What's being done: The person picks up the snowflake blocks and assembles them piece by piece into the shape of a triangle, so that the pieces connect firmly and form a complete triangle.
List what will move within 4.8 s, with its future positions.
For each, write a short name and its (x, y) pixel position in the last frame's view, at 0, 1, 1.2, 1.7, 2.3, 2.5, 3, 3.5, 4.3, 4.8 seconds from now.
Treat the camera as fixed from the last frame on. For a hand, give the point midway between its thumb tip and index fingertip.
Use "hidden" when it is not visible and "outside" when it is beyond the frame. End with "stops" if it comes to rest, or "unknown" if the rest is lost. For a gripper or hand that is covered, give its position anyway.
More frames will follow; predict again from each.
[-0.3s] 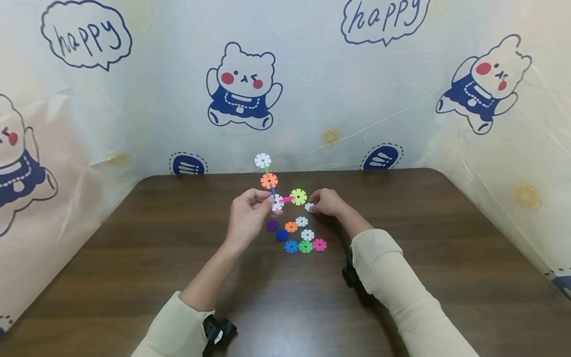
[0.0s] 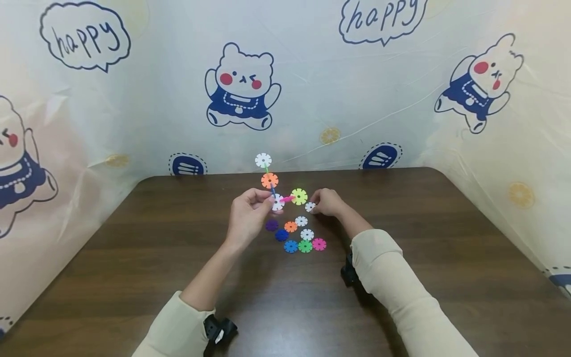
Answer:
multicolored snowflake block assembly: (279, 200) (279, 205) (282, 207) (289, 210) (288, 210) (289, 211) (285, 210) (283, 208) (258, 197) (255, 194)
white snowflake block: (310, 207) (330, 208) (332, 206) (327, 206) (327, 207) (326, 208) (321, 210) (318, 209) (293, 193) (289, 189)
left hand: (265, 198) (266, 203) (270, 204) (276, 207) (276, 207) (276, 208) (273, 207) (270, 204) (244, 192) (241, 190)
right hand: (303, 207) (327, 206) (329, 206) (324, 207) (324, 207) (323, 207) (317, 211) (313, 211) (313, 237) (311, 245)

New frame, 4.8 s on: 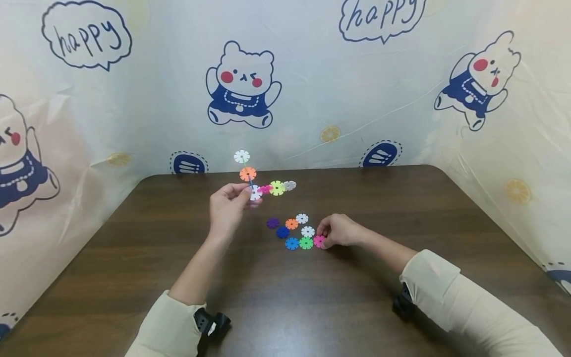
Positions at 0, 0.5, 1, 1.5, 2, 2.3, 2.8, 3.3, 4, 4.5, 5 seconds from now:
multicolored snowflake block assembly: (256, 191) (266, 195) (272, 197) (272, 197) (274, 197) (275, 197) (276, 199) (275, 198) (272, 202) (269, 196) (228, 185)
white snowflake block: (290, 185) (300, 191) (307, 193) (307, 193) (307, 194) (308, 192) (308, 196) (307, 197) (304, 198) (303, 195) (262, 177)
pink snowflake block: (319, 241) (320, 219) (325, 189) (320, 192) (319, 194) (319, 192) (320, 195) (319, 196) (314, 197) (313, 193) (274, 174)
left hand: (243, 188) (252, 191) (259, 193) (260, 194) (261, 194) (262, 194) (263, 196) (262, 196) (258, 199) (255, 192) (215, 182)
right hand: (312, 242) (316, 218) (320, 188) (315, 191) (314, 191) (314, 190) (314, 193) (314, 195) (308, 196) (308, 192) (300, 220)

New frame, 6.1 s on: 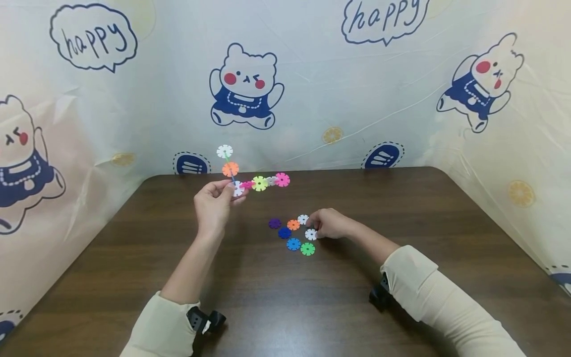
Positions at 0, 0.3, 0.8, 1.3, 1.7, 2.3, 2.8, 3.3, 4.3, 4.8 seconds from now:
multicolored snowflake block assembly: (239, 187) (240, 187) (244, 191) (255, 196) (256, 196) (259, 198) (259, 199) (258, 197) (241, 191) (244, 191)
white snowflake block: (271, 181) (272, 181) (276, 185) (288, 192) (290, 191) (292, 195) (292, 196) (291, 197) (274, 184) (277, 186)
pink snowflake block: (282, 179) (282, 179) (287, 184) (301, 191) (302, 190) (303, 194) (303, 196) (302, 197) (286, 183) (288, 185)
white snowflake block: (310, 234) (311, 235) (315, 226) (318, 190) (317, 191) (315, 193) (314, 195) (314, 196) (298, 181) (300, 184)
left hand: (224, 183) (225, 184) (230, 187) (242, 191) (243, 191) (245, 194) (247, 195) (245, 193) (228, 186) (230, 187)
right hand: (303, 233) (302, 235) (307, 221) (316, 189) (315, 191) (313, 193) (311, 193) (310, 197) (296, 216) (300, 216)

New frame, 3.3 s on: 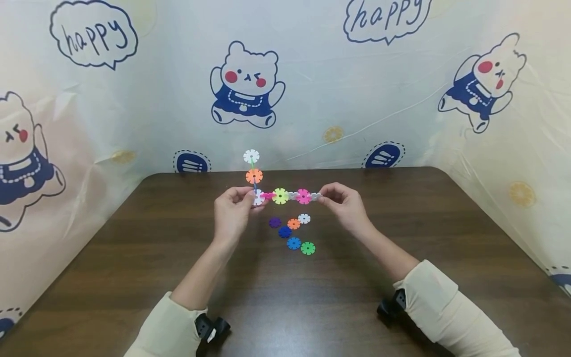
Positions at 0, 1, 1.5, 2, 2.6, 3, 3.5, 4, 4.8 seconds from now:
multicolored snowflake block assembly: (259, 196) (242, 189) (245, 190) (251, 191) (254, 195) stops
white snowflake block: (292, 196) (275, 183) (277, 185) (283, 186) (287, 191) (289, 193) stops
pink snowflake block: (303, 196) (287, 182) (289, 184) (295, 186) (298, 191) (301, 193) (299, 194) stops
white snowflake block: (315, 195) (299, 181) (302, 183) (307, 185) (311, 190) (312, 193) (311, 193) (308, 197) (308, 197)
white snowflake block: (304, 218) (304, 219) (306, 217) (319, 201) (323, 191) (323, 193) (321, 193) (320, 196) (319, 197)
left hand: (246, 191) (229, 185) (231, 186) (238, 186) (241, 189) stops
right hand: (311, 197) (296, 216) (301, 215) (314, 199) (319, 189) (317, 189) (317, 190) stops

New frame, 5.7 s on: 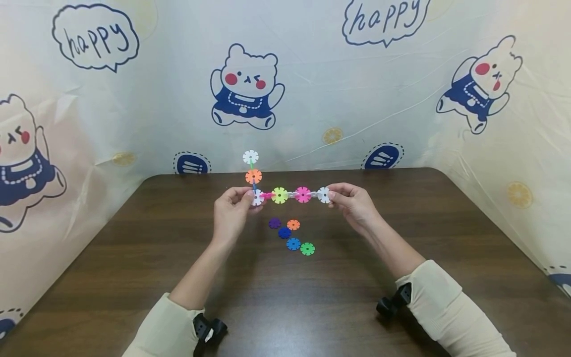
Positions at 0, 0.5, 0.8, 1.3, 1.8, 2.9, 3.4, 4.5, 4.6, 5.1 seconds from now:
multicolored snowflake block assembly: (259, 196) (255, 200) (255, 209) (257, 217) (251, 203) (272, 216) (289, 213) (279, 197) (273, 197) (246, 202)
white snowflake block: (291, 195) (292, 197) (291, 204) (291, 212) (278, 192) hidden hidden hidden hidden (261, 196)
pink snowflake block: (302, 195) (304, 197) (302, 202) (302, 210) (285, 188) hidden hidden hidden hidden (268, 191)
white snowflake block: (314, 194) (316, 196) (314, 201) (311, 208) (293, 186) hidden hidden hidden hidden (275, 189)
white snowflake block: (324, 195) (326, 196) (325, 201) (321, 206) (300, 182) hidden hidden hidden hidden (283, 184)
green snowflake block: (308, 249) (308, 249) (308, 249) (308, 249) (308, 249) (303, 199) (302, 194) (293, 194) (286, 193) (253, 185)
left hand: (245, 192) (229, 177) (227, 165) (233, 172) (222, 165) (256, 186) (277, 202) (273, 202) (266, 200) (232, 192)
right hand: (319, 191) (320, 193) (320, 197) (315, 203) (302, 232) (298, 198) (299, 190) (289, 193) (285, 194) (279, 218)

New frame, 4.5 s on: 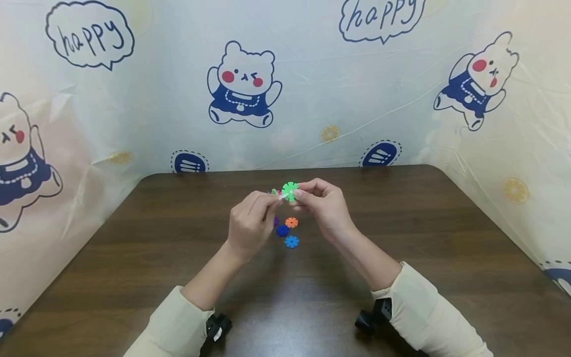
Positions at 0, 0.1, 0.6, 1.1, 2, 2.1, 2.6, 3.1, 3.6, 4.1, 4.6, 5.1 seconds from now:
multicolored snowflake block assembly: (277, 195) (270, 195) (244, 201) (246, 201) (264, 213) (268, 213) (272, 214) (277, 213) (272, 211) (241, 198) (229, 197) (230, 198)
white snowflake block: hidden hidden (258, 194) (262, 196) (282, 211) (286, 213) (291, 215) (298, 212) (292, 208) (261, 191) (248, 189) (249, 190)
pink snowflake block: hidden hidden (265, 189) (269, 192) (292, 210) (295, 212) (300, 214) (308, 211) (301, 207) (270, 186) (257, 185) (258, 186)
white snowflake block: hidden hidden (272, 187) (276, 190) (300, 210) (303, 212) (308, 215) (316, 212) (310, 208) (279, 184) (265, 182) (266, 183)
white snowflake block: hidden hidden (280, 182) (284, 187) (309, 208) (313, 211) (317, 214) (307, 202) (297, 190) (288, 180) (272, 178) (274, 179)
green snowflake block: (290, 191) (283, 191) (250, 183) (254, 182) (275, 194) (278, 195) (283, 199) (285, 199) (279, 196) (241, 177) (226, 171) (227, 172)
orange snowflake block: (292, 222) (292, 222) (292, 222) (292, 223) (300, 196) (299, 195) (299, 195) (297, 196) (294, 190) (253, 168) (238, 163) (239, 163)
left hand: (270, 200) (263, 198) (229, 190) (232, 190) (253, 197) (255, 198) (261, 201) (261, 202) (256, 200) (218, 183) (204, 179) (204, 178)
right hand: (287, 191) (283, 192) (277, 216) (284, 225) (296, 197) (296, 195) (294, 195) (294, 195) (292, 195) (287, 216) (283, 238) (284, 243)

